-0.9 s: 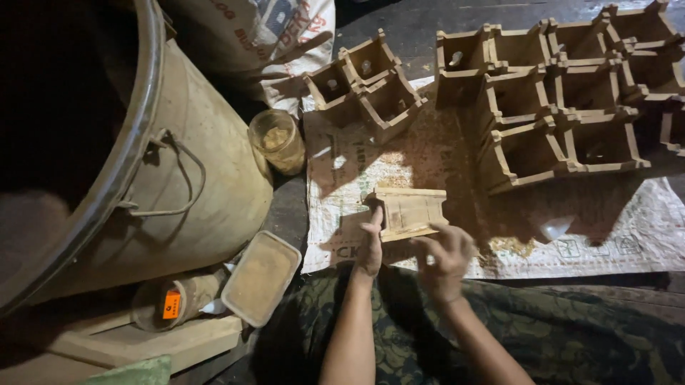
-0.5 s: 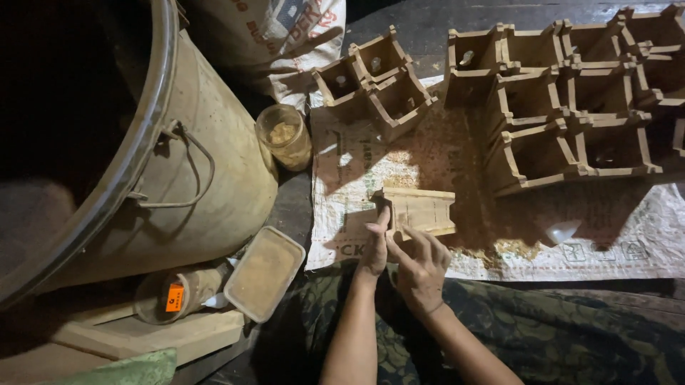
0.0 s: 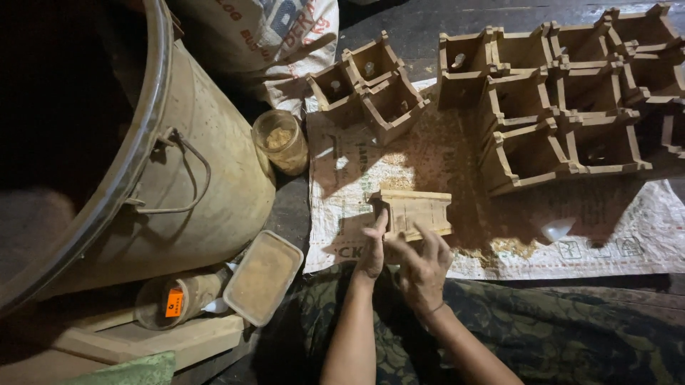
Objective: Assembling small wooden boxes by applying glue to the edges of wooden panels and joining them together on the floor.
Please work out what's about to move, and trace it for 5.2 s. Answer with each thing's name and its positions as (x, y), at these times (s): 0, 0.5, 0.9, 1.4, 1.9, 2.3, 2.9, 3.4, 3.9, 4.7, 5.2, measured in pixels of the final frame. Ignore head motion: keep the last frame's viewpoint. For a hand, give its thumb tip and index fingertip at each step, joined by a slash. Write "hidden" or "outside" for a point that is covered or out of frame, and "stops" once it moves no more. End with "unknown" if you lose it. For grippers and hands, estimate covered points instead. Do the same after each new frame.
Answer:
small white glue bottle: (555, 230) (555, 230) (555, 230) (555, 230) (555, 230) (555, 230) (555, 230) (555, 230) (555, 230) (519, 232) (460, 239)
left hand: (366, 232)/(386, 209) (362, 226)/(384, 207) (366, 224)/(384, 206) (366, 220)/(386, 205) (367, 222)/(388, 206) (366, 226)/(385, 207) (365, 228)/(386, 208) (377, 227)/(386, 210) (368, 217)/(379, 192) (370, 226)/(380, 206) (366, 224)/(382, 206)
right hand: (407, 250)/(388, 241) (417, 250)/(400, 249) (477, 262)/(474, 248) (439, 248)/(432, 239) (396, 238)/(393, 237) (405, 254)/(393, 244) (405, 258)/(386, 245) (415, 259)/(397, 244) (494, 259)/(502, 251) (511, 243)/(523, 236) (463, 250)/(463, 236)

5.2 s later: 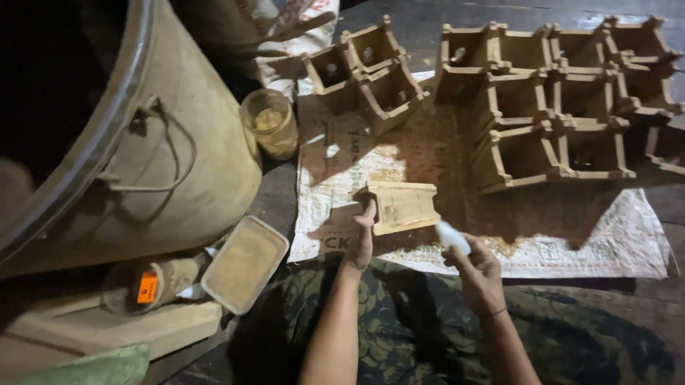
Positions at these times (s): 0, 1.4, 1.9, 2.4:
small white glue bottle: (453, 237) (391, 237) (396, 236) (405, 237)
right hand: (452, 249)/(453, 234) (397, 242)/(400, 230) (401, 241)/(404, 230) (412, 237)/(413, 231)

